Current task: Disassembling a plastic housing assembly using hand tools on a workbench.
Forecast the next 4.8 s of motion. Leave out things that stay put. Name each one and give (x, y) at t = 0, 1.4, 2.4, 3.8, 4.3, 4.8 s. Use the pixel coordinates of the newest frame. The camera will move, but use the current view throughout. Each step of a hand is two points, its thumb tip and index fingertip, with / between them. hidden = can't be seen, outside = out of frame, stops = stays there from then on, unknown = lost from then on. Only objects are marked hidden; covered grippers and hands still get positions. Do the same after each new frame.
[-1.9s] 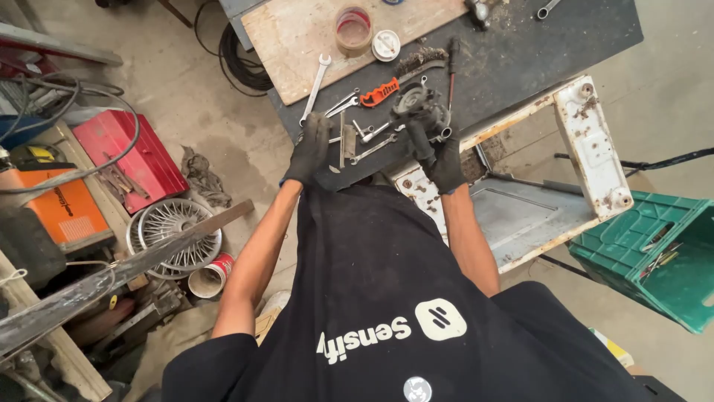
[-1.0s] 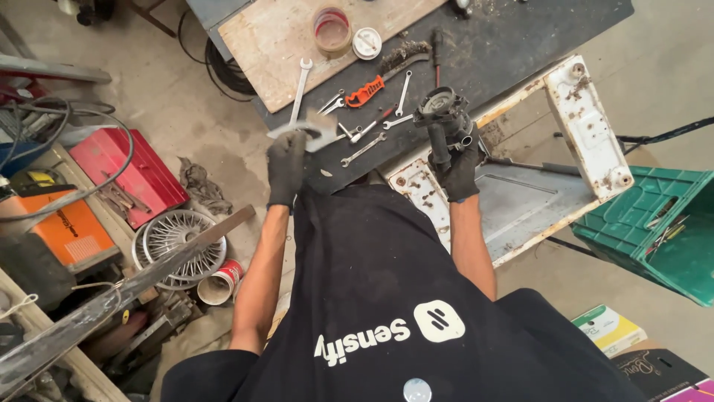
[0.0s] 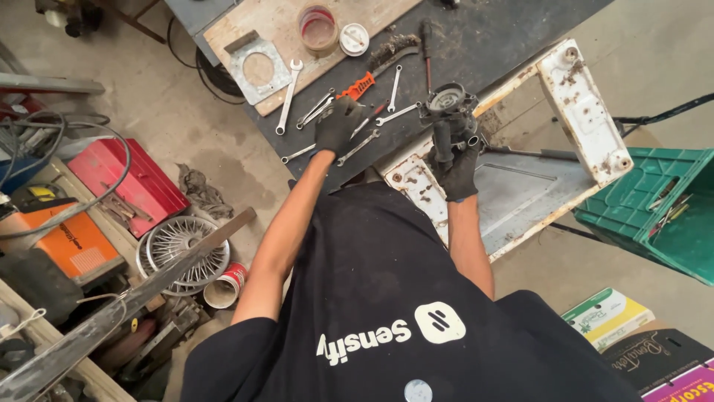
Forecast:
black and cream plastic pump assembly: (452, 117) (373, 162) (356, 150) (363, 154) (398, 140) (426, 140)
left hand: (361, 111)/(356, 117) (356, 189)/(337, 128) (324, 111)/(324, 103) (349, 125)/(358, 128) (369, 167)/(357, 178) (410, 193)/(401, 225)
right hand: (468, 125)/(456, 137) (410, 159)/(421, 121) (390, 166)/(400, 152) (407, 171)/(415, 144) (451, 124)/(438, 92) (435, 92)/(381, 88)

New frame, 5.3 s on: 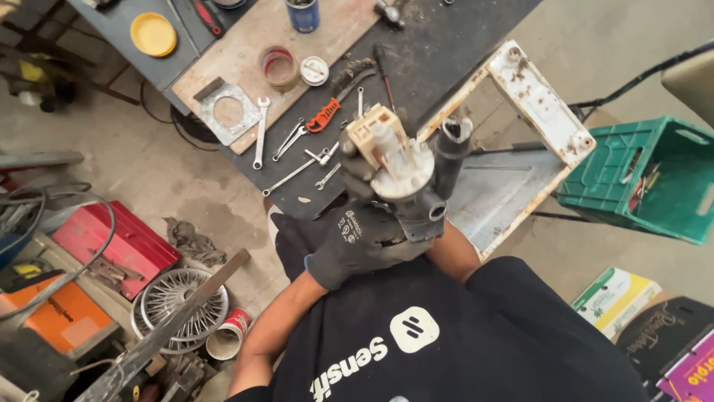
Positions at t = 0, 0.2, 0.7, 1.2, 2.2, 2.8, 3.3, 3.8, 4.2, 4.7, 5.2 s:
black and cream plastic pump assembly: (406, 170) (409, 191) (370, 146) (347, 142) (346, 146) (345, 155) (336, 161) (306, 219) (293, 217) (283, 214) (76, 146)
left hand: (431, 241)/(392, 243) (412, 257)/(394, 246) (386, 214)/(371, 224) (303, 165)/(322, 191) (297, 172)/(281, 181) (297, 190)/(281, 213) (289, 184)/(272, 205) (278, 247)/(286, 198) (289, 250)/(301, 200) (309, 235)/(285, 197) (87, 181)/(93, 115)
right hand: (408, 106)/(341, 147) (412, 130)/(348, 145) (383, 104)/(339, 103) (371, 124)/(350, 126) (387, 119)/(384, 114) (389, 136)/(382, 134) (364, 167)/(382, 130) (324, 230)/(308, 178) (301, 206)/(287, 145) (279, 169)/(268, 157) (183, 52)/(203, 47)

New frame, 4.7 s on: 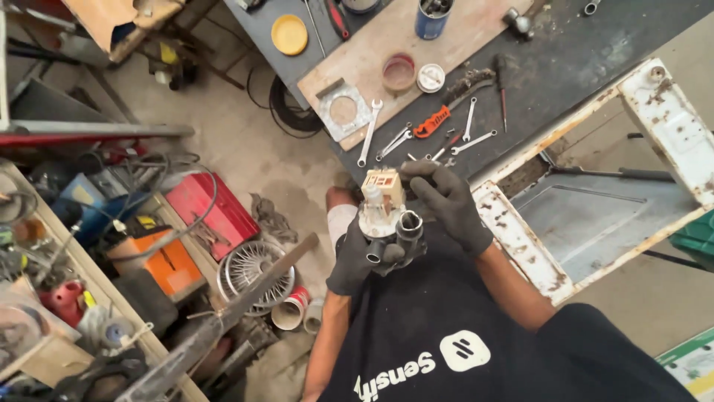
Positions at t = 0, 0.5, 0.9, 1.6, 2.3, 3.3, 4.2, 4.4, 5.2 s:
black and cream plastic pump assembly: (387, 216) (257, 142) (195, 141) (216, 110) (236, 103) outside outside outside outside
white plastic jar: (359, 4) (359, 4) outside outside outside outside stops
left hand: (411, 240)/(390, 200) (266, 174)/(268, 116) (207, 172)/(199, 125) (233, 143)/(213, 83) (259, 134)/(242, 93) outside outside outside outside
right hand: (410, 180)/(401, 168) (338, 63)/(353, 59) outside outside outside outside (360, 69)/(370, 58) (363, 36)/(368, 37) outside

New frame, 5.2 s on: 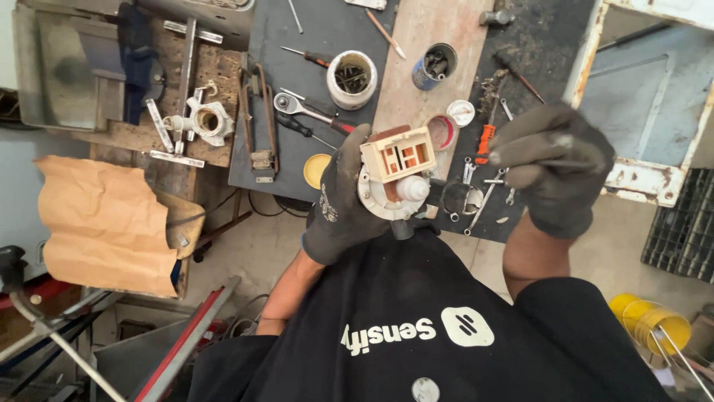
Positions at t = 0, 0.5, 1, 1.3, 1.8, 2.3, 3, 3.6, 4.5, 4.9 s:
black and cream plastic pump assembly: (398, 179) (406, 179) (409, 181) (407, 182) (397, 179) (399, 182) (399, 180) (407, 177) (415, 171) (417, 169)
long dark hex key: (482, 160) (449, 172) (454, 178) (451, 183) (443, 178) (438, 175) (441, 193) (445, 215) (444, 205) (432, 193)
left hand: (423, 191)/(362, 135) (427, 194)/(367, 134) (432, 201)/(372, 139) (426, 200)/(369, 140) (422, 193)/(364, 133) (421, 197)/(373, 138) (422, 194)/(363, 136) (426, 191)/(371, 135) (431, 202)/(376, 133) (429, 189)/(383, 137)
right hand: (500, 155)/(499, 158) (465, 174)/(480, 151) (457, 189)/(475, 161) (451, 190)/(469, 167) (496, 160)/(482, 152) (474, 168)/(462, 153) (493, 147)/(482, 146) (466, 241)/(490, 219) (450, 233)/(470, 226) (453, 216)/(464, 200)

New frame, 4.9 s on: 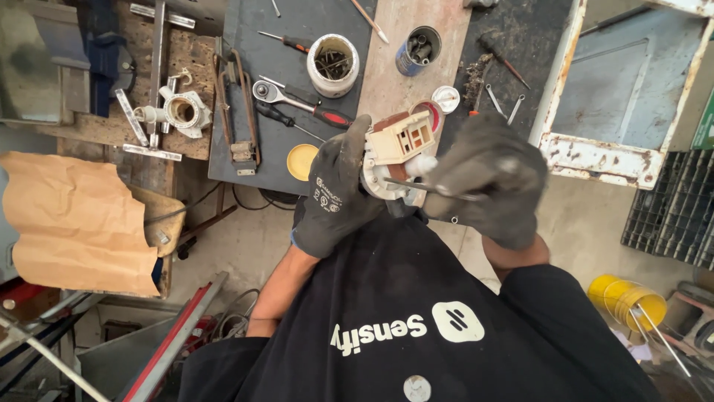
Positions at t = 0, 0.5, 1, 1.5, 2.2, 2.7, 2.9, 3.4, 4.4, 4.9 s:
black and cream plastic pump assembly: (397, 159) (396, 160) (394, 154) (296, 138) (277, 143) (267, 150) (255, 166) (226, 188) (229, 179) (235, 170)
white plastic jar: (332, 65) (332, 65) (332, 65) (332, 65) (332, 65) (323, 57) (308, 33) (350, 14) (342, 29) (343, 35)
long dark hex key: (411, 184) (397, 184) (391, 174) (401, 119) (371, 134) (365, 126) stops
tan tape roll: (425, 116) (425, 116) (425, 116) (425, 116) (425, 116) (407, 115) stops
left hand: (410, 179)/(360, 127) (404, 187)/(364, 127) (401, 191)/(356, 122) (336, 160)/(268, 110) (316, 159)/(239, 119) (305, 164)/(222, 134) (294, 183)/(221, 152) (266, 194)/(194, 178) (269, 185)/(194, 169) (276, 183)/(201, 162)
right hand: (432, 207)/(444, 190) (414, 162)/(415, 158) (434, 146)/(454, 141) (403, 107)/(422, 94) (369, 115)/(375, 98) (304, 84)/(344, 29) (303, 74)/(325, 9) (373, 28)/outside (366, 21)/(324, 18) (360, 18)/(325, 17)

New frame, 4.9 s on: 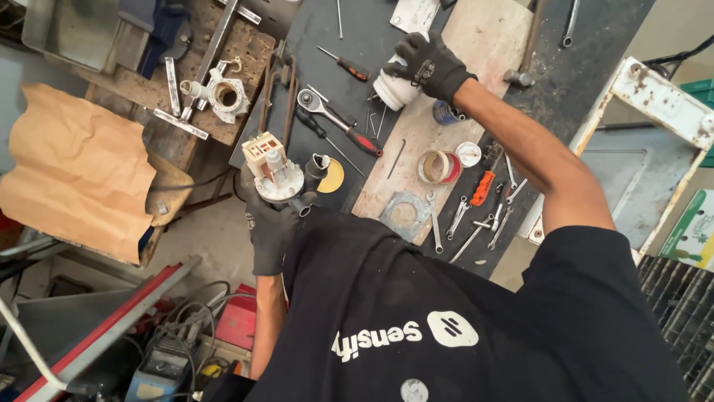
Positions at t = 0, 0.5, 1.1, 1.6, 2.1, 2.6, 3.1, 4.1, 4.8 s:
black and cream plastic pump assembly: (279, 174) (282, 179) (290, 187) (286, 188) (315, 191) (396, 228) (407, 234) stops
white plastic jar: (402, 80) (412, 63) (425, 73) stops
small hex key: (382, 122) (382, 122) (379, 120) (377, 118) (384, 109) (408, 160) (448, 243) (433, 239) (442, 238)
left hand: (312, 196)/(250, 158) (312, 197)/(255, 159) (326, 200)/(262, 165) (327, 198)/(253, 172) (345, 207)/(275, 164) (395, 227)/(360, 175) (422, 246)/(400, 191) (401, 268)/(389, 186) (411, 257)/(395, 186)
right hand: (418, 69)/(389, 60) (420, 66)/(395, 47) (377, 115)/(381, 124) (379, 116)/(383, 117) (383, 129)/(387, 126) (455, 246)/(454, 242) (462, 241)/(472, 250) (445, 244)/(444, 239) (457, 244)/(457, 238)

